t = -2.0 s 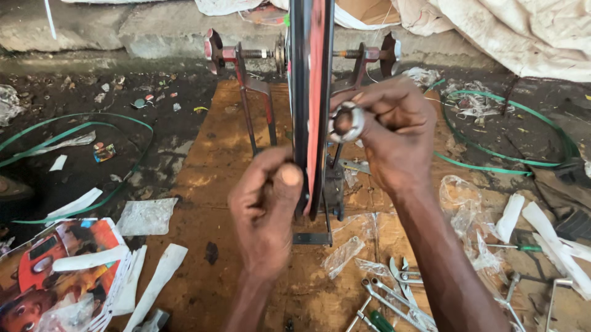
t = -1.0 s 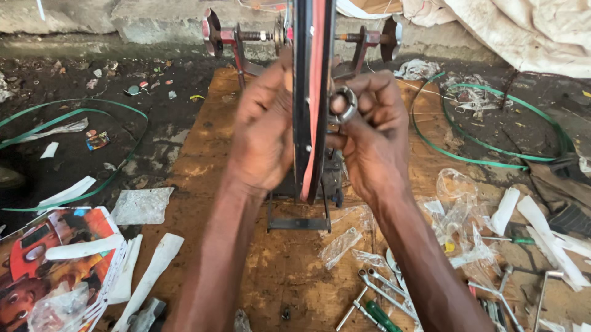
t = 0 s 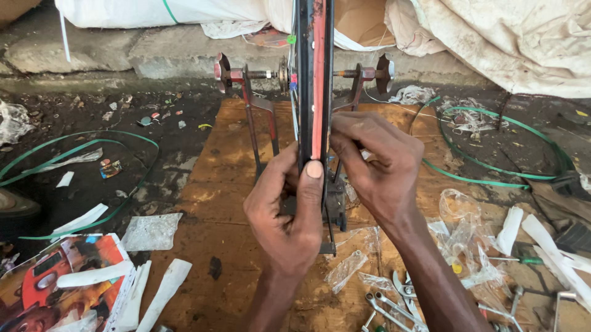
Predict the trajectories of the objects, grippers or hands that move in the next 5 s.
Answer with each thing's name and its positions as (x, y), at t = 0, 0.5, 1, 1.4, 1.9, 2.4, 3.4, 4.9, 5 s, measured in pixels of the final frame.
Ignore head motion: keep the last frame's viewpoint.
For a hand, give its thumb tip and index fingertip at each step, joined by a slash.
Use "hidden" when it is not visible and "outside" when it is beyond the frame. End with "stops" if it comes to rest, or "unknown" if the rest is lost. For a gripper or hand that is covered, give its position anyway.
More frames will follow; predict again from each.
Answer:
black bicycle wheel with red rim tape: (314, 92) (310, 106) (308, 94) (309, 96) (304, 98) (305, 95) (312, 102) (315, 98) (308, 97)
left hand: (312, 167)/(304, 142) (304, 132)/(282, 100) (295, 104)/(283, 74) (300, 104)/(289, 71) (297, 116)/(278, 81) (301, 116)/(281, 77) (306, 119)/(285, 82) (304, 211)/(311, 212) (301, 197)/(307, 196)
right hand: (336, 132)/(330, 119) (324, 102)/(307, 97) (301, 95)/(305, 70) (302, 104)/(318, 89) (308, 110)/(331, 125) (313, 78)/(294, 64) (315, 115)/(337, 108) (328, 123)/(343, 118) (330, 126)/(347, 119)

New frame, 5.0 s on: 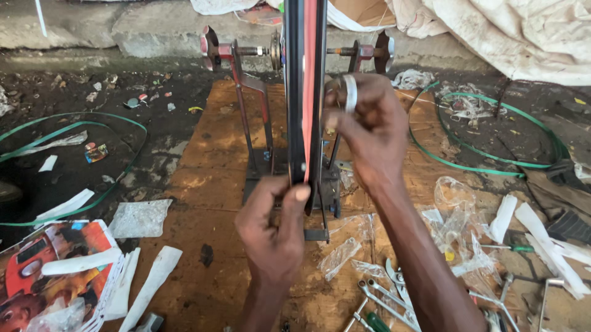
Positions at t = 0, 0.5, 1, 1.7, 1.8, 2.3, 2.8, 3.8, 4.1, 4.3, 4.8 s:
black bicycle wheel with red rim tape: (305, 81) (310, 91) (299, 93) (303, 86) (304, 87) (301, 83) (303, 79) (311, 84) (307, 85) (307, 83) (311, 77)
round silver spoke wrench: (348, 93) (313, 99) (279, 104) (307, 99) (311, 98) (333, 94) (352, 107) (332, 160) (330, 160) (329, 161) (333, 155)
left hand: (297, 187)/(304, 187) (306, 129)/(300, 107) (289, 98)/(283, 68) (296, 117)/(275, 75) (294, 122)/(276, 78) (288, 117)/(287, 119) (278, 153)/(269, 104) (301, 108)/(314, 92) (287, 99)/(302, 77) (298, 102)/(308, 83) (291, 97)/(305, 75)
right hand: (328, 113)/(346, 105) (312, 122)/(313, 87) (303, 85)/(297, 70) (311, 111)/(332, 111) (315, 118)/(334, 129) (329, 122)/(337, 108) (343, 126)/(354, 116) (326, 184)/(344, 139) (321, 179)/(340, 135) (320, 182)/(338, 137) (324, 177)/(343, 129)

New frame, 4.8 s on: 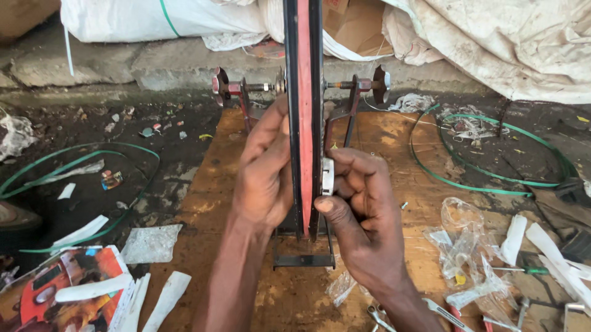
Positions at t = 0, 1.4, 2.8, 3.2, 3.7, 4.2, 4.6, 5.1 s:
round silver spoke wrench: (327, 177) (282, 103) (285, 102) (334, 114) (345, 197) (339, 153) (327, 136) hidden
left hand: (287, 125)/(301, 104) (289, 168)/(272, 131) (292, 172)/(274, 135) (296, 163)/(293, 159) (291, 136)/(312, 152) (304, 205)/(293, 178) (298, 190)/(278, 159) (291, 167)/(271, 133)
right hand: (319, 198)/(336, 153) (316, 110)/(279, 87) (275, 120)/(289, 106) (334, 132)/(328, 121) (351, 203)/(342, 187) (344, 154)/(332, 135) (334, 138)/(320, 120) (300, 109)/(285, 107)

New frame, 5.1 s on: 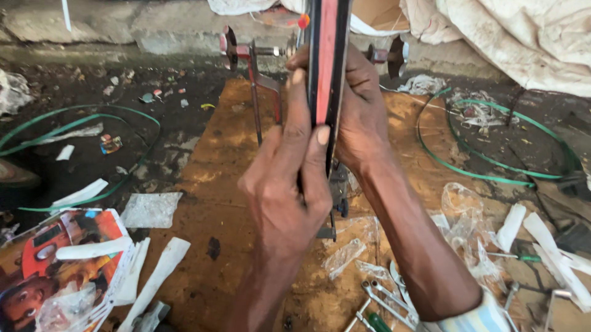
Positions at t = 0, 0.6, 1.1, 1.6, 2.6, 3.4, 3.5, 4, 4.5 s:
black bicycle wheel with red rim tape: (325, 76) (317, 80) (323, 72) (338, 84) (509, 214) stops
round silver spoke wrench: hidden hidden hidden (112, 147) (112, 147) (112, 147) (112, 147) (258, 160) (188, 262)
left hand: (309, 132)/(292, 92) (300, 123)/(287, 81) (310, 132)/(301, 85) (300, 197)/(298, 178) (220, 228)/(222, 220) (313, 284)/(273, 270) (321, 297)/(281, 278) (344, 304)/(308, 288) (224, 276)/(201, 268)
right hand: (324, 69)/(306, 67) (328, 97)/(352, 118) (426, 95)/(437, 97) (359, 215)/(364, 223) (313, 294)/(320, 289) (282, 214)/(287, 214) (273, 189)/(274, 187) (264, 169)/(263, 159) (203, 251)/(191, 253)

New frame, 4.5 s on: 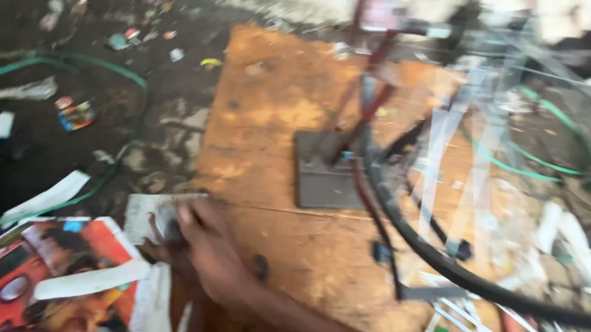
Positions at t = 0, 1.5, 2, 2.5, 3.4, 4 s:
black bicycle wheel with red rim tape: (480, 166) (306, 76) (315, 75) (318, 71) (311, 58) (299, 53)
round silver spoke wrench: (169, 224) (352, 210) (358, 210) (354, 214) (358, 219) (356, 219)
left hand: (213, 230)/(189, 222) (295, 168)/(291, 149) (313, 166)/(298, 145) (315, 159)/(300, 144) (311, 185)/(302, 170) (308, 170)/(304, 158)
right hand: (184, 212)/(172, 214) (331, 216)/(331, 196) (338, 218)/(337, 199) (334, 222)/(332, 205) (333, 224)/(334, 209) (331, 226)/(335, 211)

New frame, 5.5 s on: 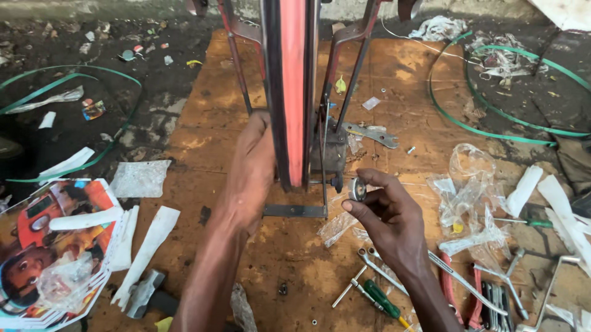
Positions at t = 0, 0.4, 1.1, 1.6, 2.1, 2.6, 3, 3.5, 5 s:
black bicycle wheel with red rim tape: (292, 57) (282, 42) (284, 47) (285, 41) (281, 49) (290, 35) (285, 30) (302, 32) (285, 60)
round silver spoke wrench: (357, 189) (340, 170) (332, 165) (317, 132) hidden hidden hidden hidden hidden
left hand: (277, 118)/(290, 138) (273, 118)/(289, 131) (275, 115)/(286, 134) (287, 173)/(280, 148) (270, 107)/(237, 73) (278, 58)/(241, 22) (281, 84)/(246, 45) (294, 85)/(258, 41) (273, 114)/(250, 66)
right hand: (349, 206)/(360, 174) (332, 191)/(347, 153) (328, 186)/(343, 143) (313, 160)/(314, 112) (291, 70)/(264, 42) (288, 47)/(334, 61) (308, 75)/(312, 41) (304, 77)/(286, 49) (299, 65)/(275, 65)

